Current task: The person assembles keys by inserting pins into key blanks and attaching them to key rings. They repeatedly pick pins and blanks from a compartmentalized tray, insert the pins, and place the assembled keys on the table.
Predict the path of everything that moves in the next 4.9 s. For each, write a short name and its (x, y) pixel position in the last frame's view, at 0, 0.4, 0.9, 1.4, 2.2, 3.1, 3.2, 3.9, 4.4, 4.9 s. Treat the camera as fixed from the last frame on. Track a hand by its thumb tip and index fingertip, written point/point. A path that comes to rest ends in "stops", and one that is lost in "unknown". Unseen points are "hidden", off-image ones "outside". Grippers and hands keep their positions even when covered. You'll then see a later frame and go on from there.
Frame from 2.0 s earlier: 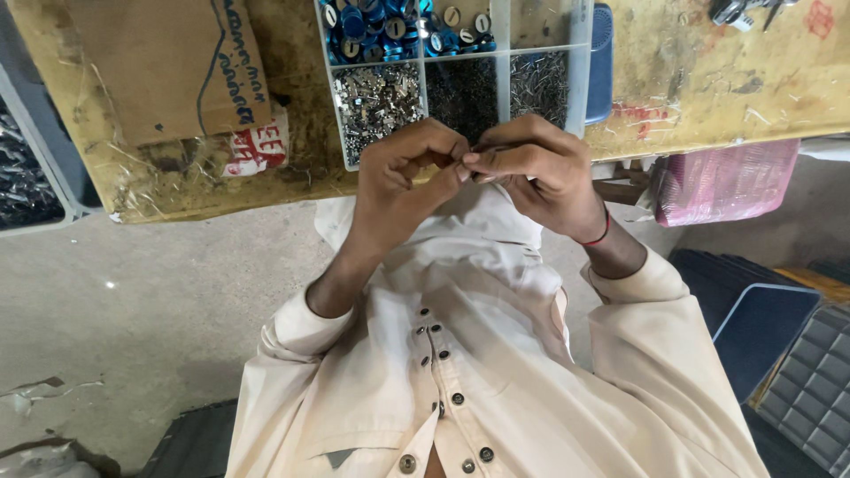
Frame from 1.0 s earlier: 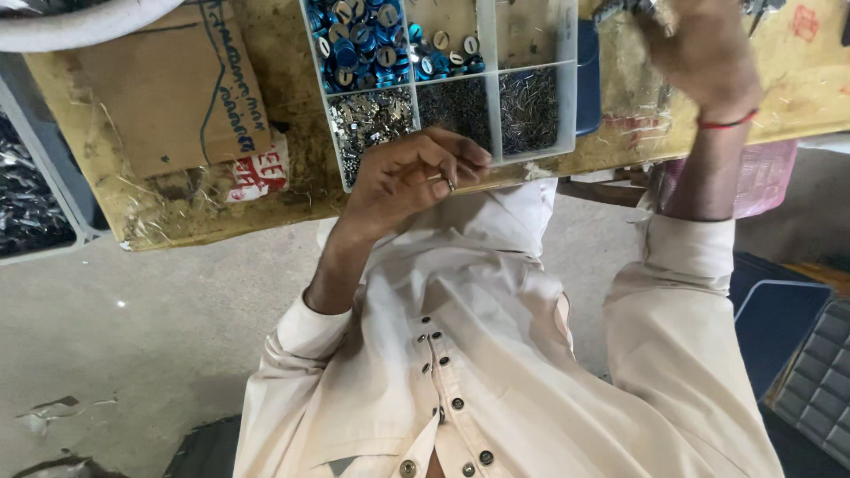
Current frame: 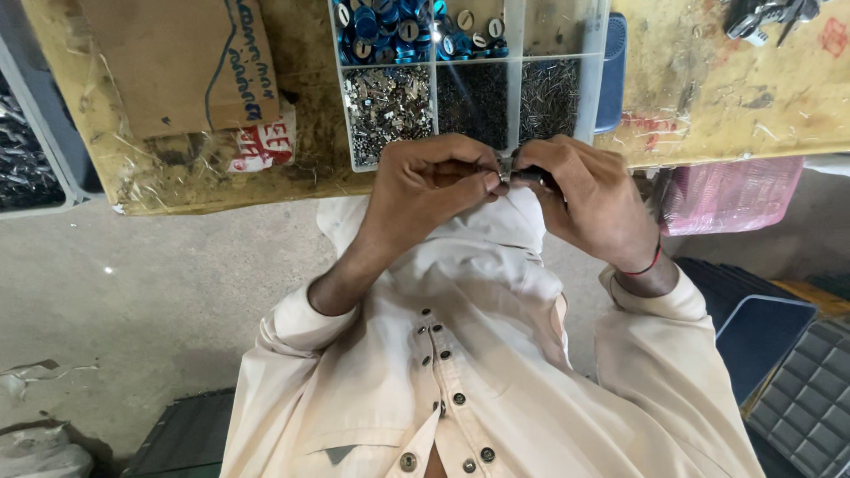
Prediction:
grey slotted lock cylinder: (511, 170) (502, 173) (493, 157) (500, 158) (525, 141) (510, 158) (507, 160) (488, 134) (480, 125) (481, 133)
bunch of black-headed keys: (538, 177) (524, 179) (588, 121) (656, 58) stops
small silver metal plate: (468, 156) (456, 159) (442, 163) (450, 150) hidden (468, 159) (465, 161) hidden hidden hidden
left hand: (489, 181)/(497, 167) (490, 184)/(498, 171) (470, 172)/(479, 155) (480, 155)/(489, 139) (470, 142)/(480, 141) (485, 165)/(495, 161) (488, 170)/(498, 165) (474, 150)/(482, 137) (472, 141)/(478, 128) (468, 149)/(473, 141)
right hand: (527, 176)/(530, 152) (535, 185)/(523, 159) (640, 125)/(618, 115) (543, 151)/(548, 105) (543, 145)/(528, 120) (521, 154)/(509, 142) (518, 155)/(506, 143) (489, 186)/(494, 169) (449, 165)/(470, 167) (528, 160)/(542, 152)

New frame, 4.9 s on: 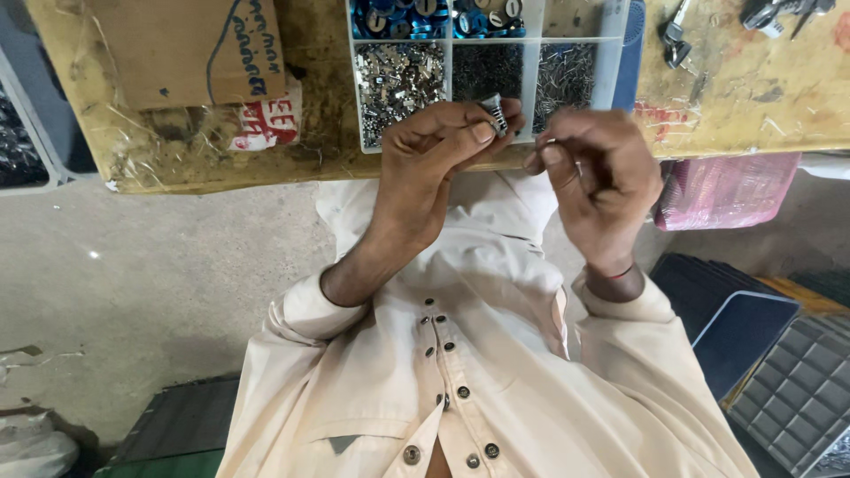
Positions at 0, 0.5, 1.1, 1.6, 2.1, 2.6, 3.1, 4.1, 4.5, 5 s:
grey slotted lock cylinder: (495, 116) (497, 125) (500, 126) (500, 130) (513, 148) (561, 96) (530, 153) (512, 172) (507, 176) (485, 137)
left hand: (481, 132)/(487, 123) (481, 141)/(489, 130) (483, 142)/(491, 134) (481, 146)/(488, 134) (491, 156)/(501, 144) (497, 151)/(504, 147) (501, 160)/(508, 155) (494, 173)/(483, 173) (490, 175)/(479, 175) (474, 151)/(469, 129)
right hand: (543, 146)/(559, 137) (527, 139)/(542, 125) (515, 143)/(522, 132) (517, 133)/(539, 98) (526, 134)/(515, 127) (593, 77)/(573, 80) (528, 155)/(532, 138) (515, 174)/(521, 158) (512, 172)/(515, 160) (489, 179)/(492, 130)

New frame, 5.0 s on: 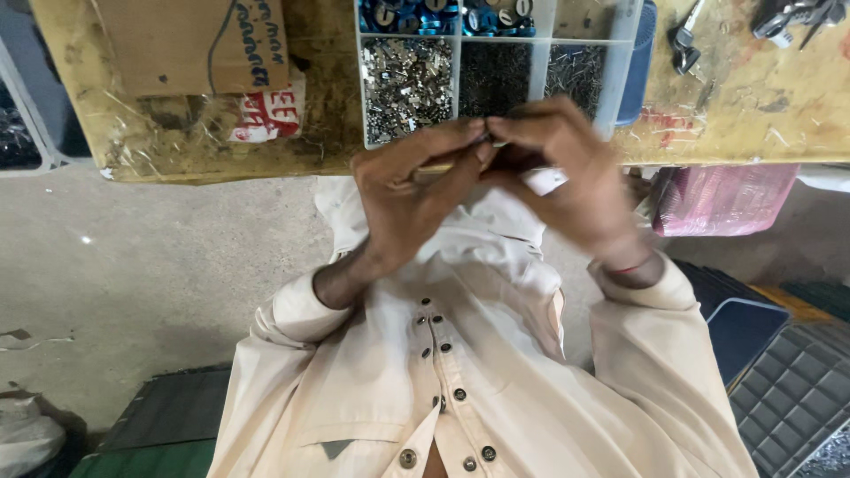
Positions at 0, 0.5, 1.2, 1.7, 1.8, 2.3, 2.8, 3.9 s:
grey slotted lock cylinder: (489, 137) (490, 93) (506, 135) hidden hidden hidden hidden hidden
left hand: (477, 150)/(472, 128) (480, 117)/(489, 110) (504, 164)/(517, 139) (481, 145)/(497, 118) (482, 141)/(501, 116) (502, 155)/(526, 127) (486, 162)/(513, 133) (504, 294)/(507, 293)
right hand: (491, 180)/(496, 130) outside (510, 150)/(521, 102) (680, 52)/(706, 25) (682, 39)/(703, 17) (563, 139)/(559, 95) (546, 148)/(542, 86) (568, 246)/(474, 277)

